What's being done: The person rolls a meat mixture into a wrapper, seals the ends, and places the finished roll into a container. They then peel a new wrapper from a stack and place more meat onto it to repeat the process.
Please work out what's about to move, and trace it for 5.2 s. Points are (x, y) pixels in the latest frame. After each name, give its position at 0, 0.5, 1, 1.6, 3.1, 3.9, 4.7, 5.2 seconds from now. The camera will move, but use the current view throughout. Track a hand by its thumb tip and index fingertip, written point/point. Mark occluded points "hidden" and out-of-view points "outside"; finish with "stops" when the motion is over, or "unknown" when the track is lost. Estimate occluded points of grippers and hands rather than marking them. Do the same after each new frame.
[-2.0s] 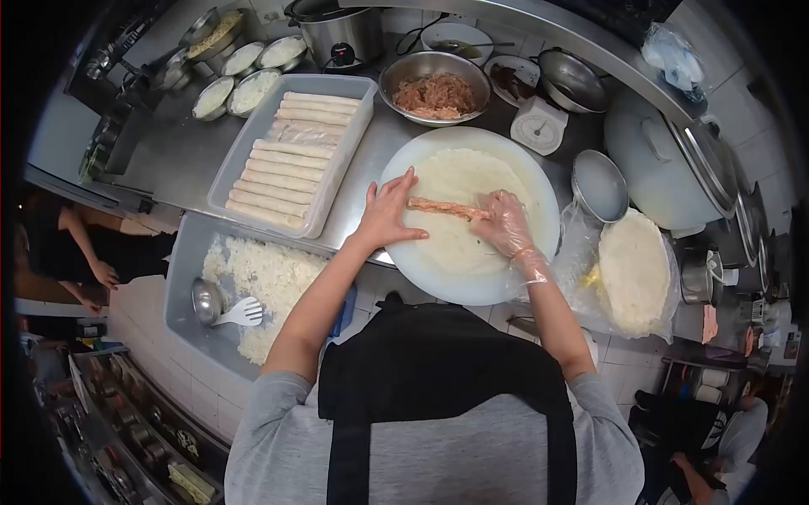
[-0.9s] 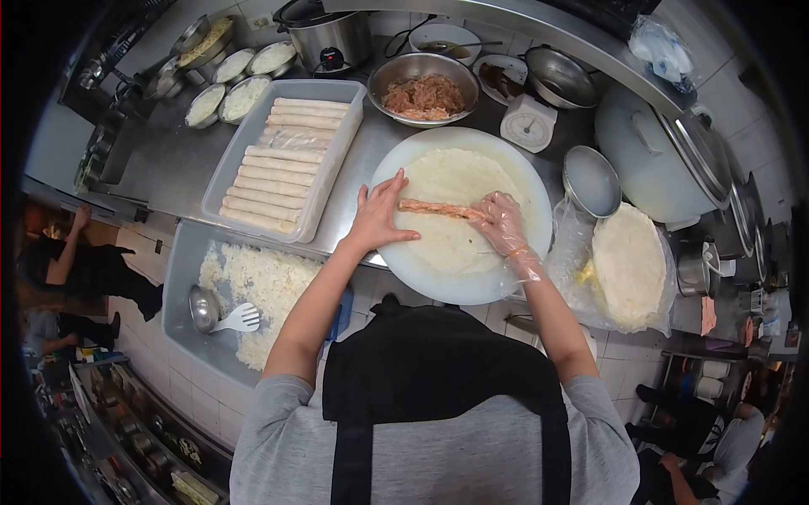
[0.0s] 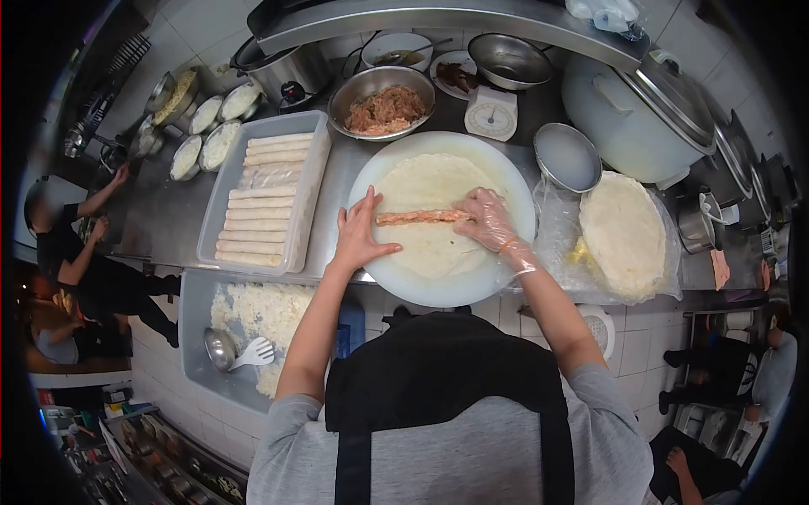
strip of meat filling: (432, 216) (430, 217) (433, 216) (433, 216) (407, 222) (421, 219) stops
left hand: (400, 252)/(369, 186) (402, 250)/(368, 187) (488, 281)/(491, 245) (500, 288)/(499, 249) (500, 298)/(496, 254) (502, 295)/(496, 255) (501, 297)/(494, 255) (501, 295)/(501, 253)
right hand: (462, 223)/(462, 207) (474, 222)/(468, 204) (488, 222)/(483, 197) (484, 223)/(475, 207) (398, 221)/(404, 218) (442, 219)/(445, 215) (387, 225)/(387, 217) (459, 206)/(460, 200)

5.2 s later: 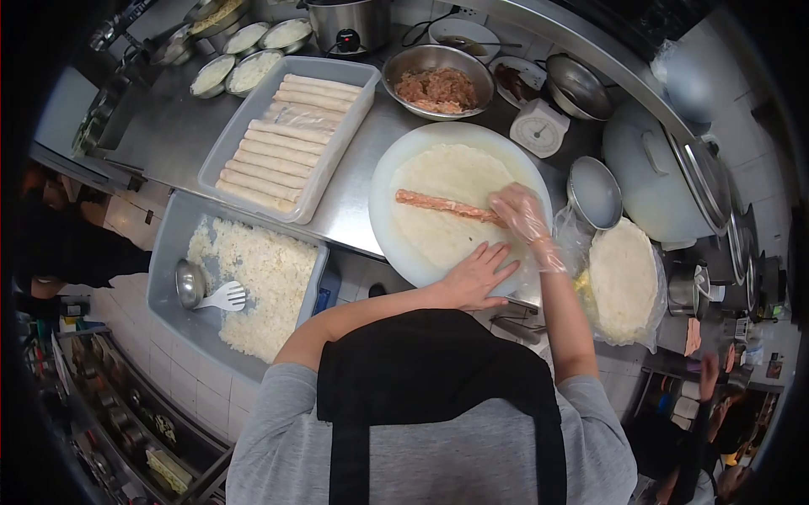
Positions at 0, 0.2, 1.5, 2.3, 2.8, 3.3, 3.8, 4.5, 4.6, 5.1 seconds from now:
thin spring roll wrapper: (453, 206) (453, 206) (453, 206) (456, 205) (464, 191) (458, 177) stops
left hand: (505, 302)/(516, 263) (506, 303)/(518, 262) (501, 309)/(510, 272) (427, 266)/(438, 244) (446, 223)/(443, 216) (445, 159)/(446, 146) (453, 207)/(460, 187) (484, 215)/(483, 198) (489, 219)/(488, 201) (508, 223)/(505, 207)
right hand: (489, 206)/(490, 200) (505, 222)/(502, 213) (435, 213)/(437, 203) (490, 221)/(492, 202) (493, 256)/(505, 221) (500, 192)/(507, 188) (488, 187)/(490, 179) (490, 170)/(496, 174) (488, 166)/(495, 175) (485, 166)/(493, 174)

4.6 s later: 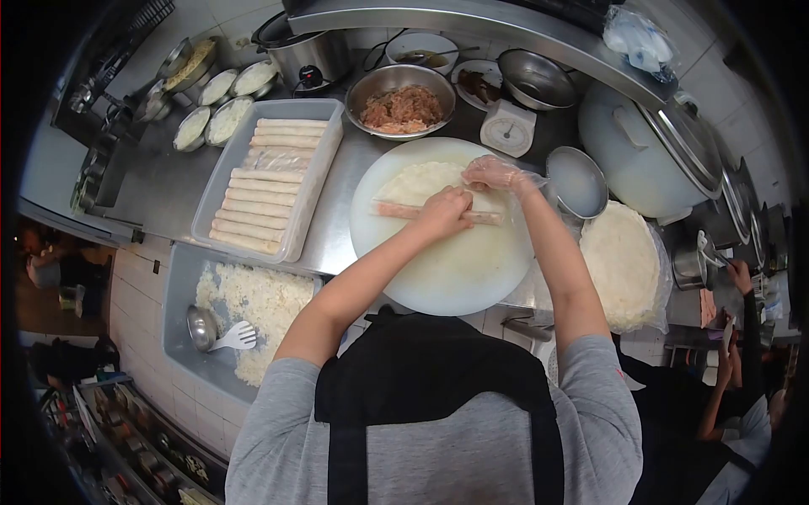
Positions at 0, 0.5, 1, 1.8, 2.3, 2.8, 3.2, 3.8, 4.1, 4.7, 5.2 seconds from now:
left hand: (469, 229)/(465, 212) (489, 230)/(484, 215) (461, 226)/(456, 209) (421, 225)/(416, 208) (393, 228)/(388, 213) (404, 231)/(401, 215) (429, 228)/(425, 213) (442, 229)/(439, 216) (454, 229)/(450, 215) (469, 232)/(463, 217) (491, 231)/(485, 216)
right hand: (461, 176)/(470, 184) (458, 177)/(468, 183) (450, 163)/(462, 170) (416, 161)/(434, 168) (412, 169)/(432, 174) (413, 167)/(432, 172) (416, 171)/(429, 172) (419, 168)/(429, 171) (435, 166)/(441, 174) stops

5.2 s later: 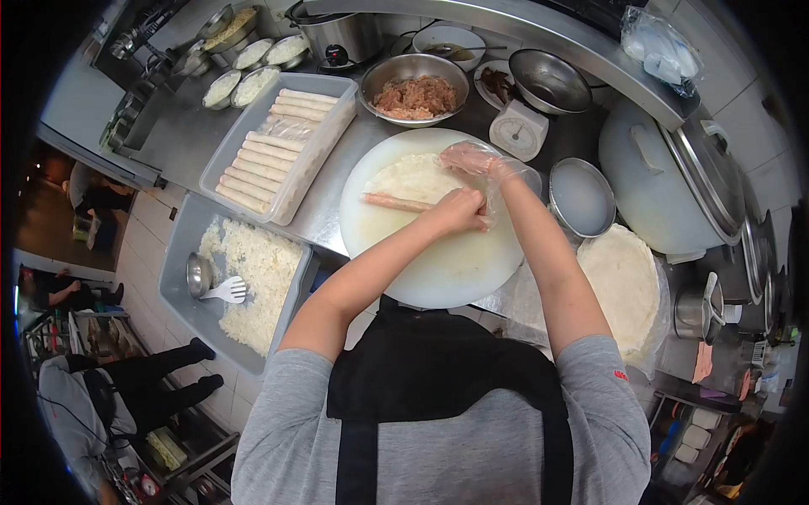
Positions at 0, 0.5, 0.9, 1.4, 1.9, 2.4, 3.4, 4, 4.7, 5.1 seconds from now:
thin spring roll wrapper: (426, 188) (425, 187) (432, 190) (432, 192) (420, 186) (423, 183) (425, 203) (426, 205) (419, 203) (420, 204)
left hand: (479, 230)/(477, 214) (481, 234)/(482, 219) (431, 223)/(430, 206) (415, 218)/(418, 202) (417, 226)/(432, 203) (417, 215)/(431, 197) (434, 246)/(436, 207) (434, 247)/(438, 207) (435, 256)/(434, 212) unknown
right hand: (437, 158)/(441, 162) (440, 153)/(443, 159) (458, 225)/(462, 210) (458, 219)/(461, 207) (453, 210)/(456, 202) (456, 204)/(454, 195) (481, 186)/(484, 183) (573, 202)/(586, 198) (450, 197)/(467, 190) (437, 186)/(457, 181)

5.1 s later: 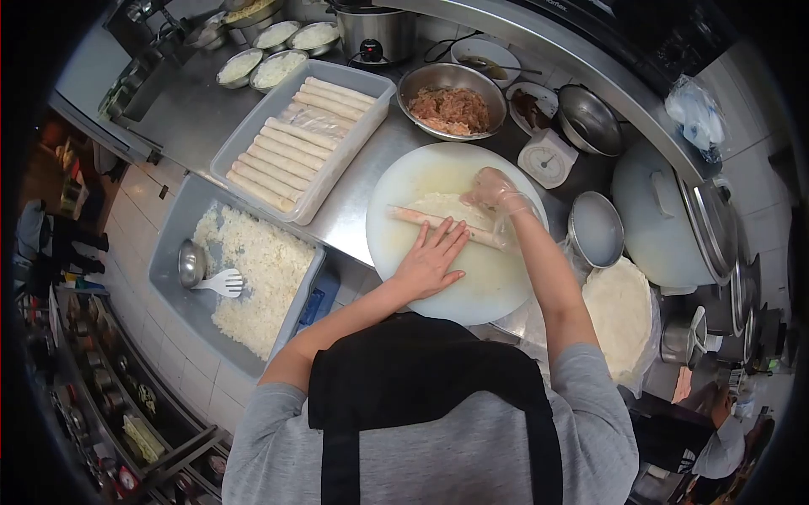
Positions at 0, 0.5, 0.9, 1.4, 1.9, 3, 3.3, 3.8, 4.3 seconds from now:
thin spring roll wrapper: (454, 222) (454, 222) (454, 223) (435, 217) (432, 220) (452, 223) (458, 224) (443, 221) (428, 219)
right hand: (467, 203)/(484, 200) (588, 220)/(600, 217) (536, 201)/(552, 205) (446, 199)/(463, 193) (419, 211)/(436, 200) (467, 206)/(486, 197) (507, 220)/(525, 216) (597, 223)/(611, 228) (415, 214)/(432, 202)

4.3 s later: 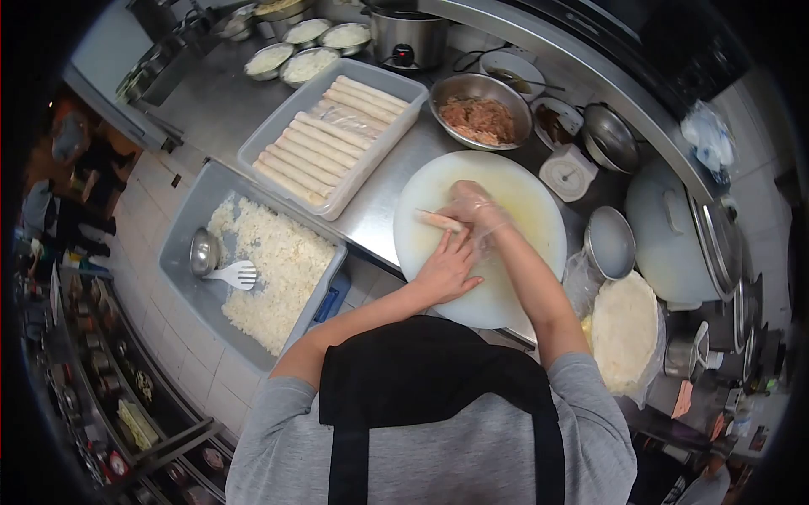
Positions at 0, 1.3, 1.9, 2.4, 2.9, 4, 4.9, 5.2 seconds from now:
thin spring roll wrapper: (455, 223) hidden (484, 218) (493, 213) (491, 208) (495, 222) (493, 207) (483, 237)
right hand: (442, 218)/(458, 207) (493, 227)/(511, 225) (506, 239)/(507, 234) (507, 224)/(507, 218) (504, 213)/(503, 208) (544, 270)/(547, 259) (509, 222)/(508, 211) (499, 251)/(500, 242)

